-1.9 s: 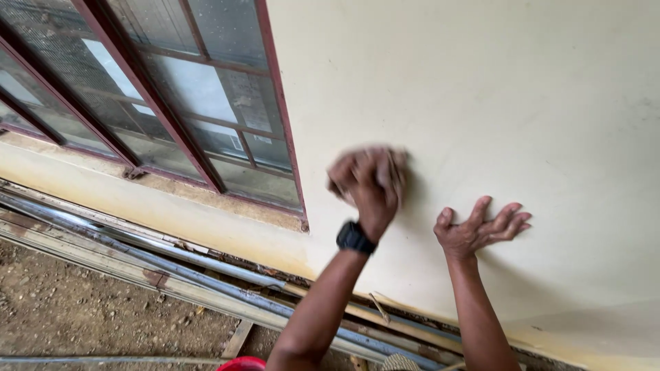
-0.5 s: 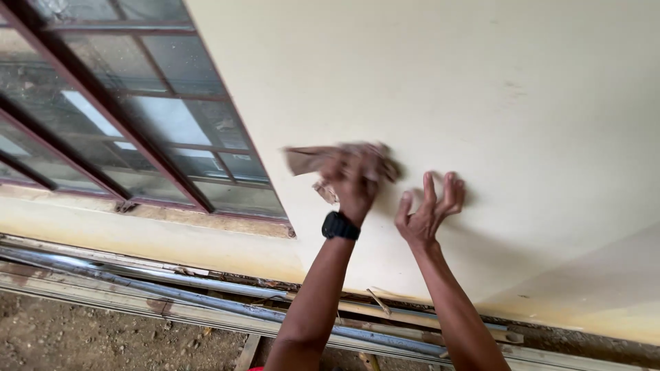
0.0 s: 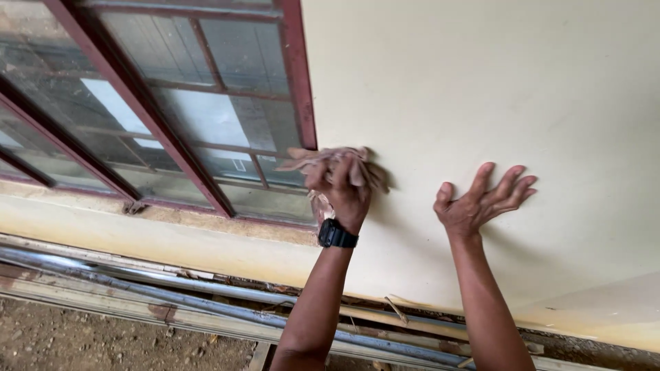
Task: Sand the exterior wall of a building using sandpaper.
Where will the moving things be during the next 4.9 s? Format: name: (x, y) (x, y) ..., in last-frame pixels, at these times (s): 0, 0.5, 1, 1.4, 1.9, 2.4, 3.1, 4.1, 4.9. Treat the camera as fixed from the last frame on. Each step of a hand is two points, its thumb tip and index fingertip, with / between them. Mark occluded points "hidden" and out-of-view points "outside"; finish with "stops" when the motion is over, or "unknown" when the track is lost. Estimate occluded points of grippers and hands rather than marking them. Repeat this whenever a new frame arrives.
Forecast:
crumpled brown cloth: (338, 170) (335, 35) (316, 42) (323, 196) (316, 216) (317, 208) (317, 219) (319, 186) (322, 74)
left hand: (362, 160)/(343, 157) (364, 56)/(364, 13) (318, 41)/(286, 8) (333, 179)/(319, 176) (325, 202)/(315, 193) (326, 199)/(312, 191) (324, 209)/(313, 198) (322, 179)/(311, 167) (345, 86)/(296, 54)
right hand: (447, 182)/(491, 164) (449, 183)/(490, 164) (447, 180)/(487, 161) (436, 179)/(474, 160) (367, 165)/(386, 139) (369, 167)/(389, 142) (368, 177)/(384, 151) (370, 192)/(377, 172) (374, 191)/(381, 172)

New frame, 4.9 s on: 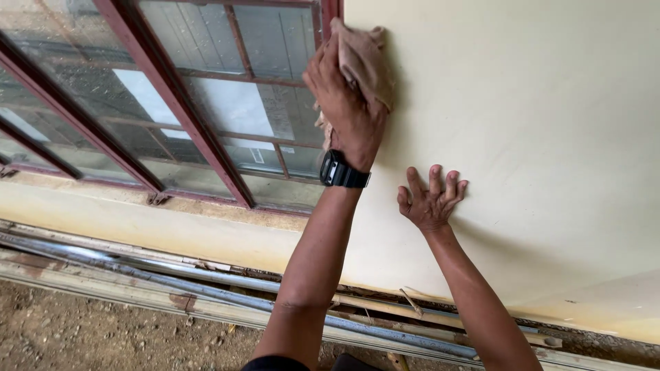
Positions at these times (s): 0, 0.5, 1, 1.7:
crumpled brown cloth: (358, 67) (355, 93) outside hidden
left hand: (379, 79)/(333, 48) (376, 91)/(327, 61) outside outside
right hand: (402, 186)/(410, 165) (421, 126)/(451, 87) (423, 129)/(452, 94) (470, 9)/outside

